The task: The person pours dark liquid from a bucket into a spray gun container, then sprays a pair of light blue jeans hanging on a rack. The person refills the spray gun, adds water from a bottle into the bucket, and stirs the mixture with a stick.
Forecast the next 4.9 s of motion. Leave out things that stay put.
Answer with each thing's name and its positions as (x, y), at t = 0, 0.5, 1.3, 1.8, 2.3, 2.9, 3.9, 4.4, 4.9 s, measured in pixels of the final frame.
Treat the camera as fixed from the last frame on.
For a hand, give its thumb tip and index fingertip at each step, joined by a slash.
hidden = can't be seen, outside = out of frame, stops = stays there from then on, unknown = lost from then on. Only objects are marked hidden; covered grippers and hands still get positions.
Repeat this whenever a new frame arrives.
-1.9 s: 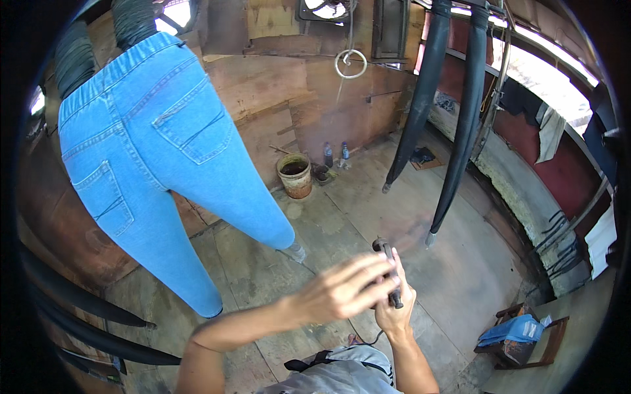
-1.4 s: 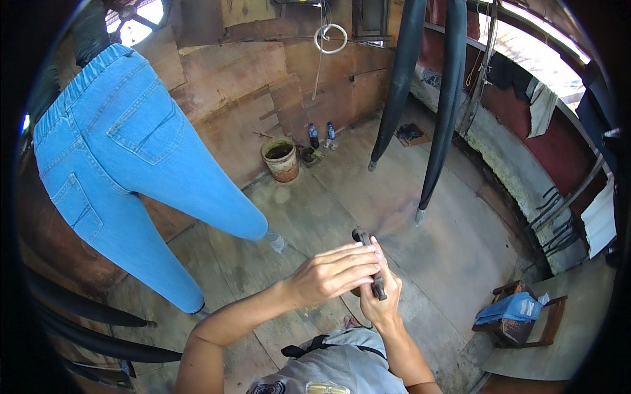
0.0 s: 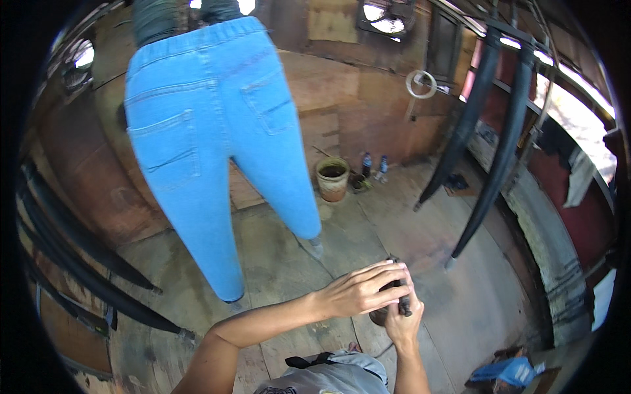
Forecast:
light blue jeans: (222, 133) (212, 138) (219, 130) (235, 127) (239, 130) (214, 141) (220, 150) (227, 146) (223, 151)
metal spray gun: (400, 288) (349, 241) (353, 197) (344, 235) (379, 217) (337, 188) (335, 214) (316, 229) (295, 258)
metal spray gun cup: (381, 315) (326, 269) (321, 227) (346, 281) (356, 258) (292, 217) (284, 247) (286, 262) (303, 303)
left hand: (391, 296)/(407, 284) (209, 38)/(206, 20) (205, 44)/(195, 39) (201, 49)/(188, 44) (208, 43)/(189, 41) (205, 35)/(201, 25) (179, 56)/(168, 20) (207, 40)/(170, 20) (214, 39)/(141, 33)
right hand: (391, 291)/(405, 266) (342, 253)/(348, 219) (346, 223)/(347, 183) (346, 249)/(336, 220) (376, 240)/(369, 203) (325, 221)/(326, 162) (323, 242)/(319, 197) (314, 259)/(311, 212) (301, 274)/(290, 240)

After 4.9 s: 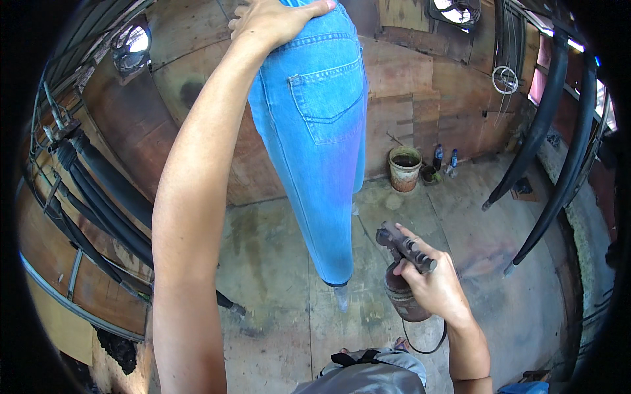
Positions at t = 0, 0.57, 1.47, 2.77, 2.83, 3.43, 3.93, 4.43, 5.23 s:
light blue jeans: (320, 128) (334, 131) (331, 115) (314, 125) (316, 125) (305, 128) (317, 119) (332, 112) (326, 117)
metal spray gun: (404, 248) (411, 247) (384, 258) (430, 303) (429, 303) (449, 197) (428, 228) (452, 204) (439, 243)
metal spray gun cup: (406, 295) (405, 290) (398, 300) (412, 337) (411, 338) (415, 220) (431, 276) (434, 245) (433, 288)
left hand: (323, 8)/outside (323, 5)/outside (262, 17)/(239, 12) (314, 28)/(287, 16) (318, 33)/(292, 22) (345, 26)/(323, 14) (345, 24)/(317, 14) (334, 29)/(305, 21) (329, 28)/(297, 17)
right hand: (410, 265)/(401, 228) (412, 268)/(403, 230) (389, 273)/(376, 247) (422, 311)/(432, 295) (421, 311)/(432, 294) (433, 213)/(448, 171) (425, 233)/(423, 211) (447, 221)/(446, 188) (438, 256)/(436, 231)

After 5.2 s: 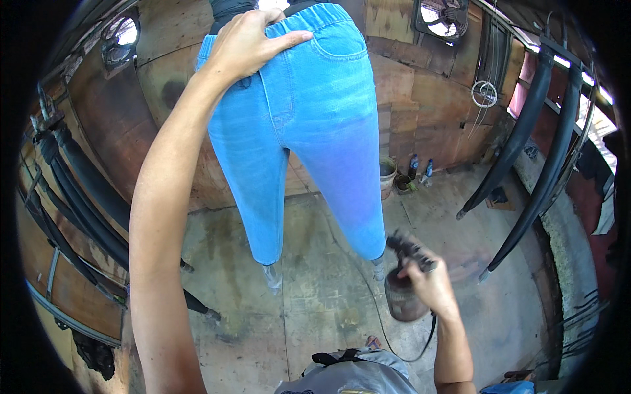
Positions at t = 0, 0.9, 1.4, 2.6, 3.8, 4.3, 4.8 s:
light blue jeans: (301, 128) (275, 142) (278, 150) (285, 144) (297, 134) (297, 134) (299, 122)
metal spray gun: (410, 252) (345, 283) (372, 273) (418, 261) (493, 235) (482, 262) (486, 167)
metal spray gun cup: (404, 295) (349, 327) (335, 299) (408, 302) (459, 282) (442, 288) (475, 211)
left hand: (311, 39)/(281, 25) (252, 20)/(207, 14) (278, 12)/(203, 10) (266, 19)/(202, 21) (189, 7)/(182, 26) unknown
right hand: (409, 265)/(407, 240) (346, 292)/(345, 266) (357, 295)/(367, 251) (417, 279)/(414, 248) (500, 261)/(484, 219) (480, 284)/(477, 242) (484, 177)/(478, 178)

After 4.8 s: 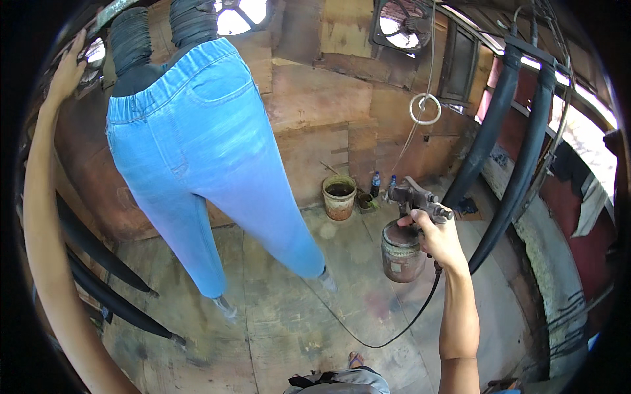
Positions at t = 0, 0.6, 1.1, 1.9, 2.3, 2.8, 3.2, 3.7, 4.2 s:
light blue jeans: (202, 167) (202, 210) (189, 196) (219, 163) (255, 214) stops
metal spray gun: (419, 199) (396, 190) (417, 194) (425, 190) (457, 185) (535, 254) (553, 237) (538, 213) (513, 207)
metal spray gun cup: (403, 252) (391, 238) (399, 231) (408, 230) (437, 219) (527, 255) (540, 243) (528, 217) (510, 210)
right hand: (415, 213)/(409, 213) (395, 197)/(385, 191) (415, 200)/(409, 203) (419, 199)/(422, 179) (451, 197)/(450, 175) (531, 263)/(535, 242) (550, 241)/(553, 231) (537, 217)/(537, 208) (515, 212)/(509, 203)

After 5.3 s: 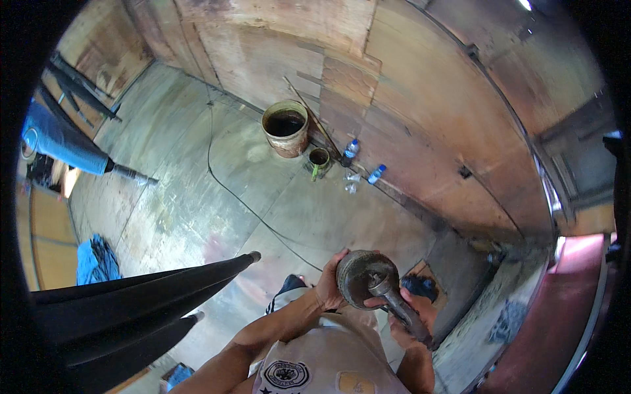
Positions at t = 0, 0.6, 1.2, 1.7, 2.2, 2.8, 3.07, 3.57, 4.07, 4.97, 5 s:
metal spray gun: (396, 300) (390, 123) (353, 48) (341, 53) (316, 95) (314, 121) stops
metal spray gun cup: (363, 279) (345, 154) (309, 122) (307, 129) (280, 151) (272, 152) (270, 143) (268, 132) (270, 127) (296, 120) (296, 119)
left hand: (347, 249)/(380, 254) (321, 137)/(353, 143) (286, 111)/(309, 110) (285, 123)/(304, 118) (265, 150)/(279, 144) (261, 155)/(272, 148) (259, 147)/(270, 141) (255, 135)/(265, 130) (256, 124)/(262, 125) (297, 125)/(300, 110) (297, 126)/(302, 112)
right hand: (389, 319)/(400, 289) (428, 143)/(388, 110) (378, 47)/(366, 52) (362, 46)/(348, 51) (315, 92)/(318, 99) (314, 124)/(320, 124) (314, 124)/(319, 123) (326, 121)/(325, 113) (348, 168)/(348, 163) (349, 181)/(349, 176) (349, 180)/(349, 176)

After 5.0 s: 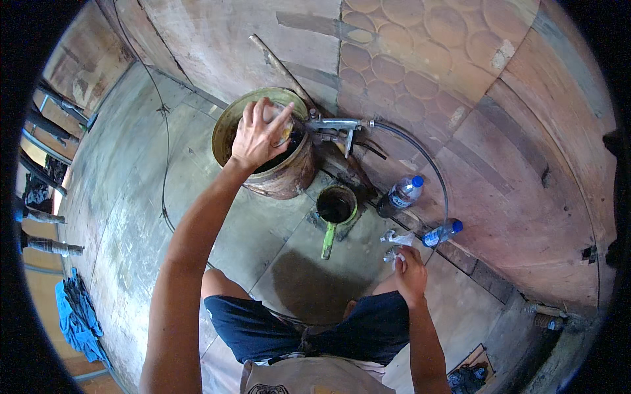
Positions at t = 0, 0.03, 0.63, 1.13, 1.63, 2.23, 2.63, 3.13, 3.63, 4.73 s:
metal spray gun cup: (277, 126) (278, 125) (242, 176) (295, 248) (300, 256) (288, 255) stops
large plastic bottle with dark liquid: (400, 196) (400, 196) (400, 196) (401, 194) (408, 203) (371, 229) (321, 236) (312, 231) (336, 175) (338, 157)
blue bottle cap: (417, 181) (417, 181) (417, 181) (422, 181) (438, 191) (382, 191) (316, 193) hidden hidden hidden
left hand: (284, 138)/(289, 100) (285, 141)/(295, 105) (208, 189)/(232, 171) (276, 248)/(293, 242) (280, 250)/(293, 249) (294, 207)/(304, 192) (316, 208)/(329, 189) (291, 183)/(275, 204) (205, 244)/(215, 257) (218, 248)/(223, 258)
right hand: (399, 260)/(400, 250) (400, 258)/(400, 248) (404, 250)/(406, 239) (388, 193)/(417, 195) (400, 198)/(429, 195) (358, 242)/(384, 203) (326, 247)/(347, 205) (316, 243)/(335, 204) (331, 185)/(352, 151) (335, 166)/(350, 131)

